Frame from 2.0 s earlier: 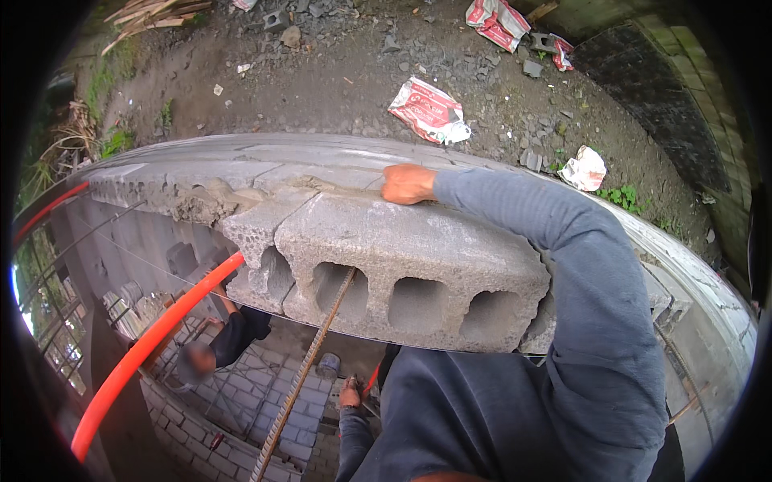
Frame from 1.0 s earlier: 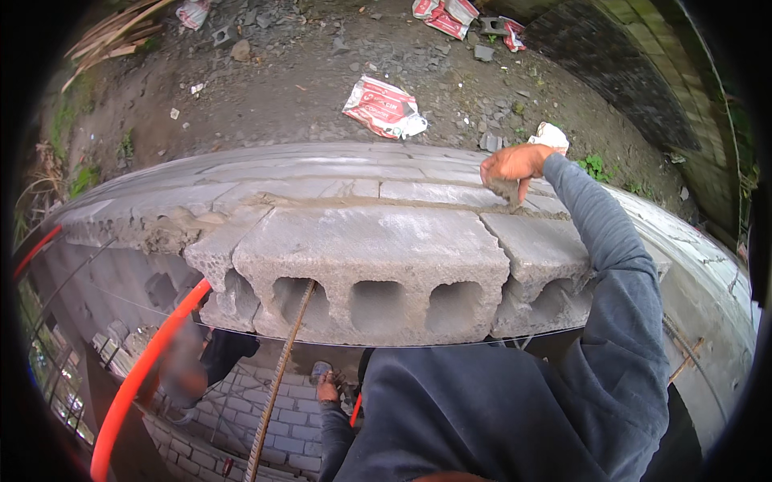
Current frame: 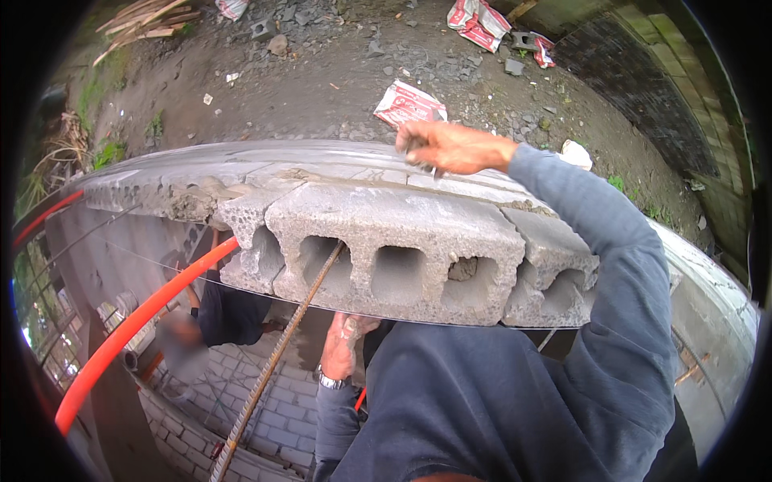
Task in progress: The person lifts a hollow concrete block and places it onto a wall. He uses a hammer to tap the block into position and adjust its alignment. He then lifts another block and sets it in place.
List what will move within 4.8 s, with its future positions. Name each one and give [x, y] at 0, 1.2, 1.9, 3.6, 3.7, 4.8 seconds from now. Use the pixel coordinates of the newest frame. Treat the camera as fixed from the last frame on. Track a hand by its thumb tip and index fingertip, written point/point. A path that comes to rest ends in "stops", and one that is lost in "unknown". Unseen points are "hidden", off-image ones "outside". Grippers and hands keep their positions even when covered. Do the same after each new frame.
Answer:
left hand: [350, 320]/[356, 295] [366, 314]/[367, 326] [354, 308]/[360, 298] [354, 301]/[359, 287] [354, 301]/[359, 287] [368, 311]/[360, 279]
right hand: [407, 153]/[410, 153] [368, 139]/[384, 148] [436, 123]/[455, 134] [480, 163]/[498, 170] [481, 169]/[499, 174] [346, 216]/[348, 185]

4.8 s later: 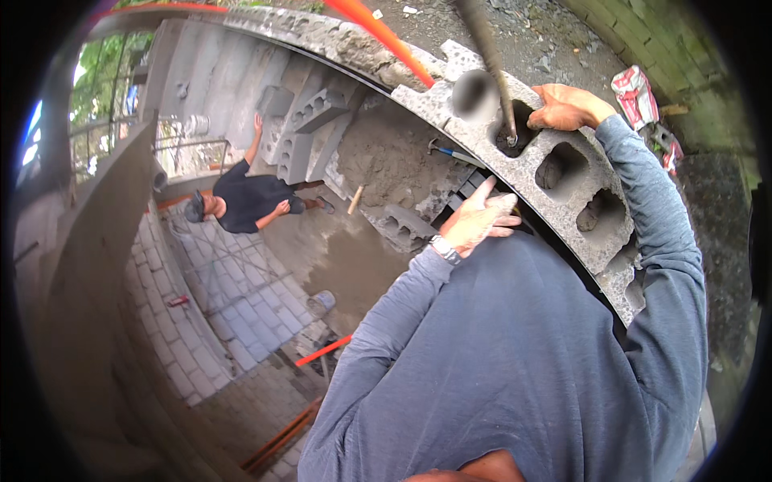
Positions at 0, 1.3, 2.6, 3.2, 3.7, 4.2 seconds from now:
left hand: [508, 199]/[498, 184] [414, 86]/[420, 78] [417, 91]/[421, 82] [412, 88]/[417, 81] [417, 85]/[417, 79] [418, 86]/[415, 84]
right hand: [533, 122]/[539, 109] [459, 72]/[469, 57] [459, 62]/[457, 58] [448, 58]/[481, 59] [465, 56]/[457, 53] [457, 53]/[468, 56]

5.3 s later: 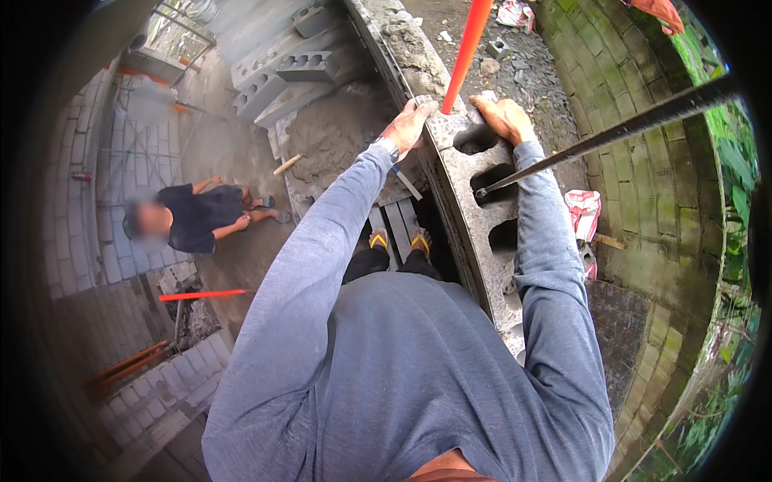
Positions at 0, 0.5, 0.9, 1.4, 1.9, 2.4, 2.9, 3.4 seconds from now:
left hand: [432, 103]/[430, 97] [402, 107]/[405, 110] [412, 134]/[422, 141] [407, 133]/[430, 137] [418, 161]/[440, 171] [427, 168]/[447, 173] [440, 178]/[447, 177] [455, 192]/[444, 187]
right hand: [475, 99]/[491, 115] [490, 96]/[497, 107] [491, 99]/[499, 116] [483, 98]/[490, 113] [486, 97]/[494, 112] [487, 98]/[495, 113] [534, 105]/[514, 117] [540, 140]/[534, 137]

